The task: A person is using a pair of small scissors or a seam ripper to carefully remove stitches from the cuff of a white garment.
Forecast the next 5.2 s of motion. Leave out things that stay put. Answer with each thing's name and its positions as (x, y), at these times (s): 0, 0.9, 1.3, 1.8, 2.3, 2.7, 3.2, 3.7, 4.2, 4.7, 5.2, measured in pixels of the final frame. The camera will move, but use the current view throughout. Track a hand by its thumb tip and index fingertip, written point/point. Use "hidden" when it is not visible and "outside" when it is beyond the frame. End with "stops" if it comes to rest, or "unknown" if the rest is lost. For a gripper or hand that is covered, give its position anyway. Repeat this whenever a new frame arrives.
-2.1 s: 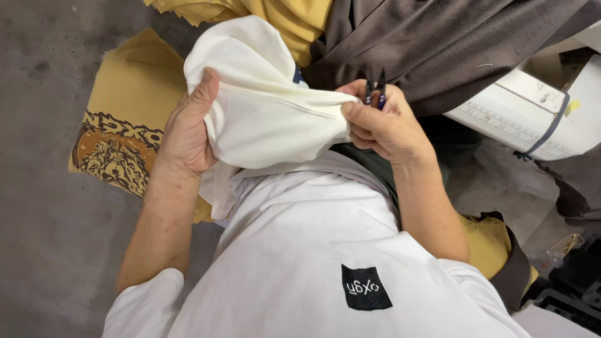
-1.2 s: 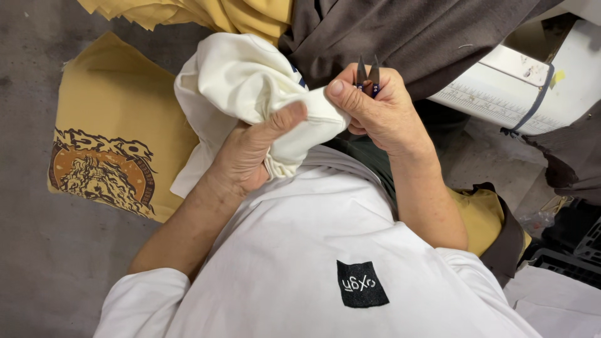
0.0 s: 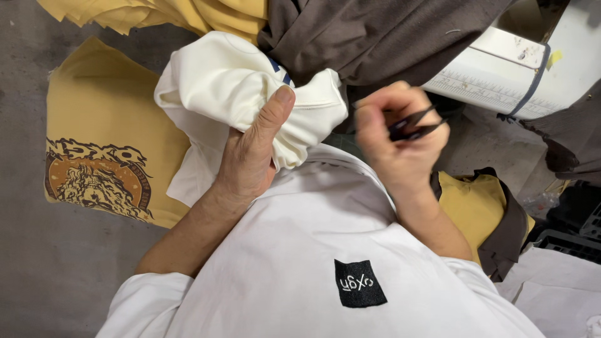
white garment: (239, 99) (248, 106) (305, 98) (445, 16) (425, 20) (409, 26) (400, 24) (403, 32) (401, 35) (392, 15) (388, 28)
small black thread snips: (413, 126) (402, 114) (425, 83) outside outside outside outside outside outside (523, 94) (504, 95)
left hand: (290, 96)/(282, 68) (296, 120)/(298, 93) (318, 72)/(333, 70) outside outside outside outside outside outside (460, 17)/outside (447, 40)/(443, 24)
right hand: (361, 104)/(368, 103) (369, 92)/(366, 96) (382, 81)/(379, 90) outside/(574, 7) outside outside outside outside outside (495, 31)/(501, 20) (483, 67)/(496, 69)

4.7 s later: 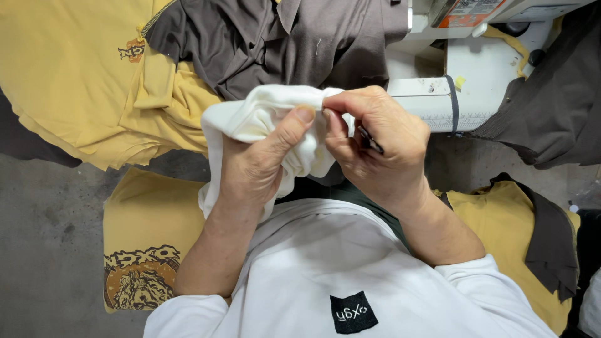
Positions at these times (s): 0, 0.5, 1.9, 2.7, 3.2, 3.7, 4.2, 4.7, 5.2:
white garment: (268, 122) (275, 126) (252, 133) (254, 138) (254, 132) (276, 135) (292, 106) (301, 101) (277, 81)
small black thread snips: (368, 139) (373, 138) (346, 124) (338, 141) (341, 131) (374, 146) (408, 87) (426, 68) (359, 87)
left hand: (309, 109)/(307, 95) (314, 120)/(313, 110) (290, 122)/(285, 117) (296, 131)/(293, 125) (288, 125)/(280, 119) (274, 109)/(278, 100) (299, 58)/(282, 43) (303, 52)/(277, 37) (312, 59)/(294, 56)
right hand: (332, 110)/(329, 105) (352, 125)/(356, 126) (348, 132)/(342, 119) (322, 144)/(329, 143) (324, 133)/(328, 137) (344, 159)/(345, 142) (357, 80)/(370, 76) (387, 59)/(383, 70) (355, 99)/(348, 86)

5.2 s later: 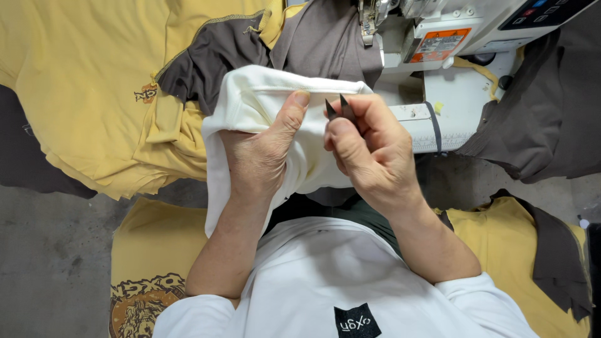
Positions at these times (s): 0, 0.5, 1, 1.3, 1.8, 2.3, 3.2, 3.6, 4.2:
white garment: (272, 113) (269, 119) (267, 120) (268, 120) (267, 121) (269, 123) (269, 125) stops
left hand: (301, 94)/(286, 92) (305, 102)/(297, 102) (305, 103)/(299, 101) (304, 103)/(298, 100) (304, 105)/(298, 101) (307, 110)/(297, 105) (308, 115)/(298, 108) (308, 112)/(298, 107) (309, 118)/(300, 113)
right hand: (338, 125)/(333, 114) (327, 123)/(323, 104) (328, 121)/(324, 103) (329, 118)/(323, 104) (329, 118)/(323, 106) (329, 121)/(324, 109) (327, 126)/(323, 112) (327, 125)/(322, 111) (328, 125)/(323, 122)

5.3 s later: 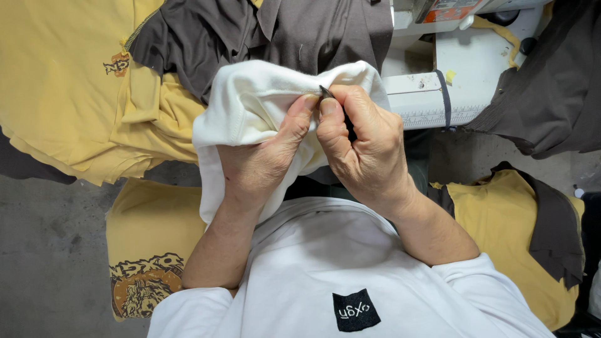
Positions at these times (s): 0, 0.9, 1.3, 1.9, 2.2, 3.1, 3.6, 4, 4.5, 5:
white garment: (263, 111) (263, 110) (263, 113) (264, 118) stops
left hand: (310, 100)/(302, 97) (308, 97)/(297, 94) (309, 101)/(303, 96) (309, 107)/(296, 100) stops

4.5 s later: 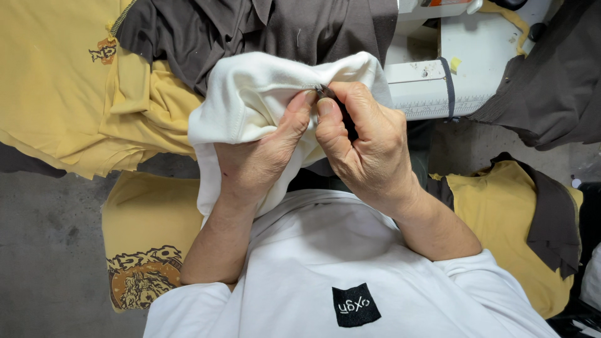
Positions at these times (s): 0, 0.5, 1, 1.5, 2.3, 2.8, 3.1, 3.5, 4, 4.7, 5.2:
white garment: (260, 109) (261, 110) (261, 110) (265, 114) (263, 114) (263, 115) (262, 117) (262, 121) (260, 119) (272, 120) (264, 110)
small black thread snips: (338, 104) (339, 103) (342, 108) (342, 109) (342, 109) (341, 111) (342, 115) (339, 118) (365, 119) (365, 108) (384, 105)
left hand: (309, 97)/(299, 86) (308, 100)/(302, 87) (311, 98)/(298, 94) (312, 105)/(300, 102) (311, 106)/(302, 99) (310, 108)/(301, 108) (312, 118)/(306, 103) (310, 110)/(299, 106) (308, 107)/(293, 104) (323, 133)/(318, 127) (312, 105)/(288, 96)
right hand: (328, 104)/(325, 103) (326, 102)/(322, 101) (330, 107)/(329, 107) (331, 106)/(328, 108) (327, 110)/(326, 112) (328, 111)/(330, 116) (331, 113)/(331, 118) (326, 113)/(330, 124) (336, 113)/(353, 105) (352, 123)/(351, 120) (360, 104)/(365, 81)

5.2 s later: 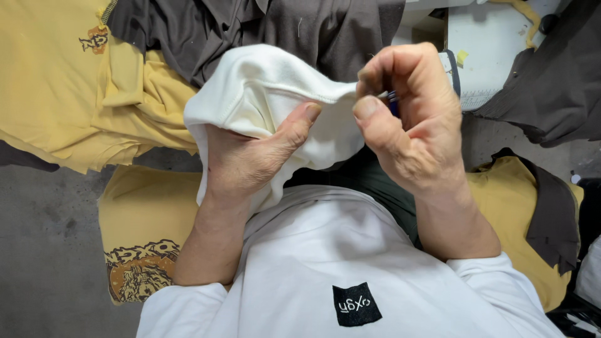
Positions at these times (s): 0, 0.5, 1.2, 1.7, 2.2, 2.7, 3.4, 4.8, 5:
white garment: (263, 105) (263, 108) (260, 108) (257, 108) (259, 110) (261, 110) (258, 110) (265, 120) (269, 121)
small black thread snips: (390, 101) (358, 117) (374, 97) (350, 111) (351, 110) (352, 113) (351, 117) (364, 132) (364, 135)
left hand: (314, 101)/(288, 91) (313, 106)/(291, 103) (314, 104)/(292, 94) (311, 101)/(291, 96) (311, 102)/(291, 101) (313, 102)/(292, 102) (314, 104)/(291, 102) (318, 131)/(312, 99) (327, 113)/(306, 113)
right hand: (364, 100)/(370, 76) (329, 118)/(332, 110) (350, 93)/(355, 101) (332, 118)/(333, 97) (334, 116)/(335, 96) (333, 116)/(335, 107) (335, 113)/(333, 104) (350, 105)/(339, 100) (346, 105)/(352, 113)

